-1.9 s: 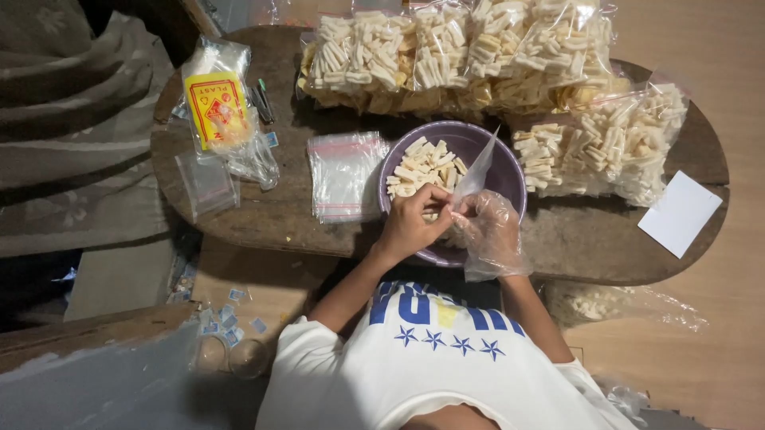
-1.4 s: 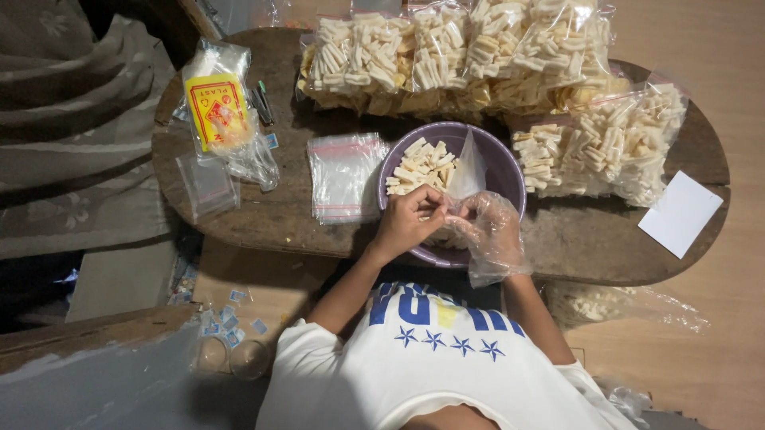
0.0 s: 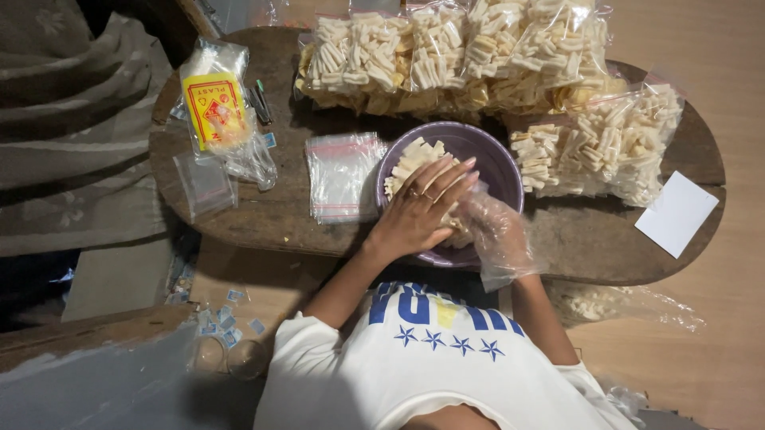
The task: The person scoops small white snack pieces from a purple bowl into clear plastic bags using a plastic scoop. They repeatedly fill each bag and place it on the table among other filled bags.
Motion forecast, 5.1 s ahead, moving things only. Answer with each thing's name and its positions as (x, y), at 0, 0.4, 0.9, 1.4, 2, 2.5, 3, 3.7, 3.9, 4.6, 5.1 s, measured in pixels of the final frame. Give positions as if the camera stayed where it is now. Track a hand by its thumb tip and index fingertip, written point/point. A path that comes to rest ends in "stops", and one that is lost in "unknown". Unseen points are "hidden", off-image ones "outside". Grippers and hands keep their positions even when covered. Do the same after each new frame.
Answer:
clear plastic zip bag: (460, 201) (451, 206) (380, 175) (395, 178) (429, 185) (459, 188) (460, 189) (466, 188) (433, 173) (406, 184) (412, 184)
handful of white snack sticks: hidden hidden hidden (446, 213) (475, 191) (486, 167) (499, 154) (470, 187) (433, 172) hidden hidden
left hand: (456, 223)/(478, 178) (457, 199)/(475, 179) (403, 174)/(387, 142) (406, 199)/(414, 163) (430, 201)/(436, 167) (475, 210)/(459, 165) (485, 210)/(462, 166) (489, 212)/(471, 165) (469, 194)/(445, 145) (420, 196)/(413, 163) (425, 198)/(423, 168)
right hand: (453, 215)/(453, 204) (441, 223)/(455, 191) (447, 245)/(441, 199) (434, 242)/(450, 214) (474, 198)/(476, 174) (476, 174)/(476, 149) (490, 148)/(490, 136) (493, 151)/(497, 147) (486, 155)/(487, 147) (432, 230)/(429, 200) (447, 226)/(447, 205)

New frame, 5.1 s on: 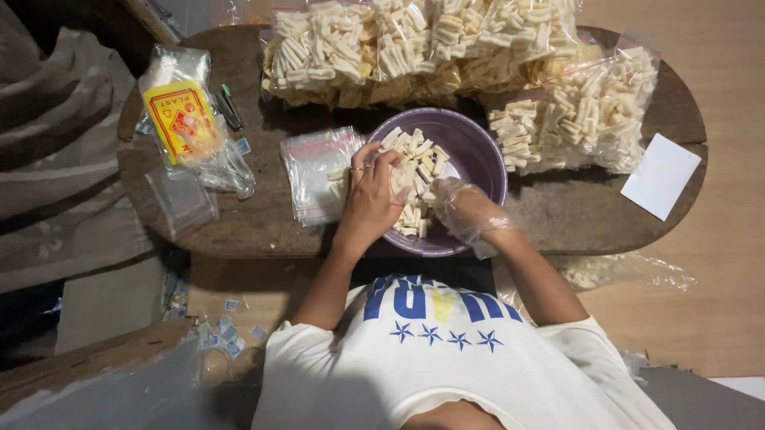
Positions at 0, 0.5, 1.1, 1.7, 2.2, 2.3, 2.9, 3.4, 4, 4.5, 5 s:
clear plastic zip bag: (392, 179) (444, 187) (452, 182) (453, 183) (453, 182) (453, 182) (407, 179) (374, 183) (396, 186) (424, 184) (449, 183)
handful of white snack sticks: (438, 201) (489, 155) (480, 175) (480, 170) (481, 171) (475, 171) hidden hidden hidden hidden hidden
handful of white snack sticks: hidden hidden hidden hidden hidden hidden hidden hidden (426, 209) (466, 180) (468, 174)
left hand: (407, 192)/(401, 161) (447, 200)/(446, 167) (472, 205)/(451, 153) (472, 208)/(454, 153) (472, 205)/(457, 154) (470, 211)/(455, 156) (438, 184)/(410, 145) (386, 193)/(368, 157) (403, 191)/(399, 161) (424, 200)/(430, 171) (466, 209)/(454, 158)
right hand: (434, 216)/(432, 194) (471, 170)/(474, 140) (450, 179)/(454, 162) (476, 175)/(474, 152) (470, 174)/(472, 153) (465, 172)/(466, 161) (456, 172)/(459, 160) (413, 212)/(423, 188) (420, 199)/(425, 197) (450, 194)/(458, 164) (462, 185)/(477, 162)

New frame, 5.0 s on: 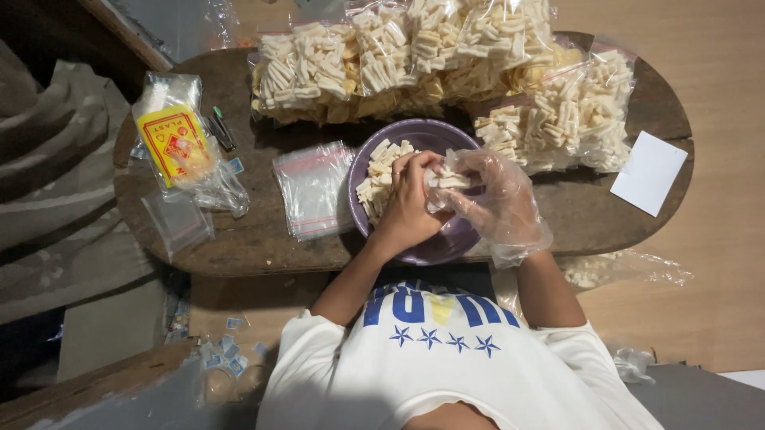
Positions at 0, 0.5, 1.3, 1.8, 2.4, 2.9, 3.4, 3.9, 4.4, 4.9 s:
clear plastic zip bag: (435, 188) (421, 178) (367, 187) (399, 184) (437, 184) (429, 186) (422, 208) (406, 175) (410, 181) (414, 184)
left hand: (454, 213)/(438, 163) (438, 189)/(416, 151) (380, 199)/(357, 159) (405, 205)/(396, 155) (460, 209)/(435, 151) (448, 202)/(418, 145) (434, 236)/(427, 174) (428, 216)/(398, 176) (430, 212)/(409, 169) (435, 214)/(415, 182)
right hand: (445, 189)/(459, 165) (458, 165)/(456, 157) (428, 245)/(424, 225) (432, 224)/(429, 197) (465, 189)/(451, 158) (446, 198)/(437, 185) (451, 186)/(441, 186) (451, 176)/(452, 154) (433, 185)/(434, 175) (440, 184)/(441, 173)

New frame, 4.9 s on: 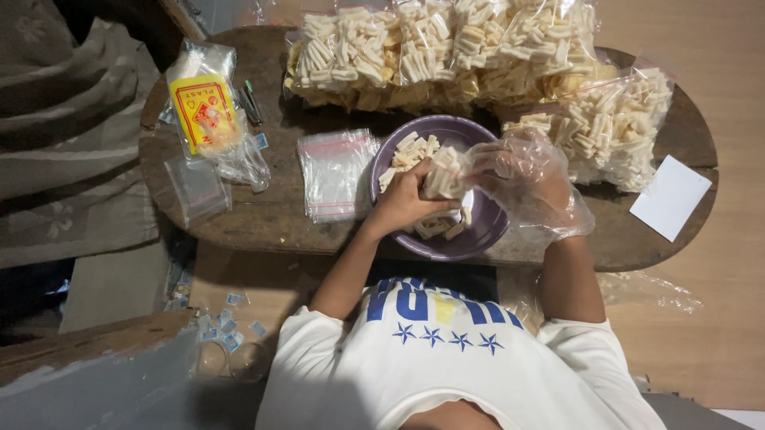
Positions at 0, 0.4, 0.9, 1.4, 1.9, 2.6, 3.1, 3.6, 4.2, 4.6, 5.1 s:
clear plastic zip bag: (443, 177) (443, 187) (443, 191) (411, 160) (429, 167) (452, 188) (447, 186) (447, 190) (443, 190) (443, 193) (445, 196)
left hand: (461, 210)/(445, 176) (450, 221)/(449, 196) (459, 223)/(451, 199) (435, 186)/(422, 160) (449, 190)/(439, 163) (473, 219)/(465, 184) (473, 215)/(462, 176) (469, 219)/(467, 178) (463, 215)/(457, 188) (472, 212)/(464, 180) (448, 182)/(451, 179)
right hand: (475, 178)/(477, 167) (470, 187)/(473, 177) (460, 192)/(462, 183) (473, 181)/(472, 178) (465, 188)/(468, 191) (492, 173)/(480, 168) (487, 179)/(480, 168) (462, 185)/(459, 168) (457, 182)/(462, 159) (465, 180)/(472, 155) (467, 182)/(470, 175)

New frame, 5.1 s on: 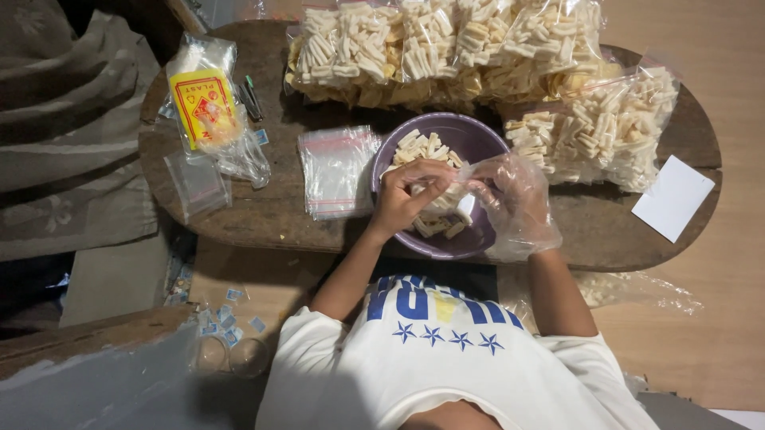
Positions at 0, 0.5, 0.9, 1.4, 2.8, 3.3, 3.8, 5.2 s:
clear plastic zip bag: (446, 195) (447, 194) (449, 190) (448, 195) (345, 64) (366, 39) (371, 34) (371, 34)
left hand: (450, 180)/(453, 178) (438, 183)/(438, 182) (441, 179)/(440, 177) (441, 185)/(434, 183) (334, 96)/(322, 83) (355, 46)/(327, 24) (355, 191)/(348, 171) (336, 194)/(338, 194)
right hand: (469, 181)/(472, 174) (458, 183)/(465, 174) (466, 179)/(471, 177) (458, 184)/(460, 183) (507, 181)/(511, 180) (506, 186)/(493, 184) (471, 184)/(479, 183) (467, 182)/(478, 186)

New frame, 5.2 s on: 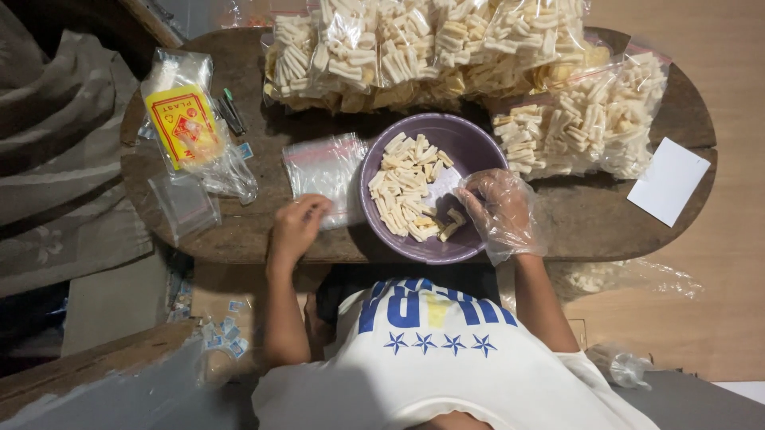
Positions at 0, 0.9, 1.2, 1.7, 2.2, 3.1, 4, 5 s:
clear plastic zip bag: (325, 179) (425, 175) (422, 177) (419, 181) (428, 194) (429, 198) (360, 194) (389, 187)
left hand: (327, 208)/(329, 208) (434, 218)/(432, 214) (428, 217)/(431, 214) (430, 218)/(433, 216) (424, 213)/(429, 211) (394, 187)/(397, 168) (394, 206)/(359, 161) (404, 210)/(384, 167)
right hand: (459, 189)/(470, 192) (437, 214)/(437, 205) (438, 215)/(439, 204) (431, 224)/(437, 206) (446, 211)/(439, 213) (441, 228)/(451, 173) (404, 201)/(401, 175) (428, 211)/(406, 172)

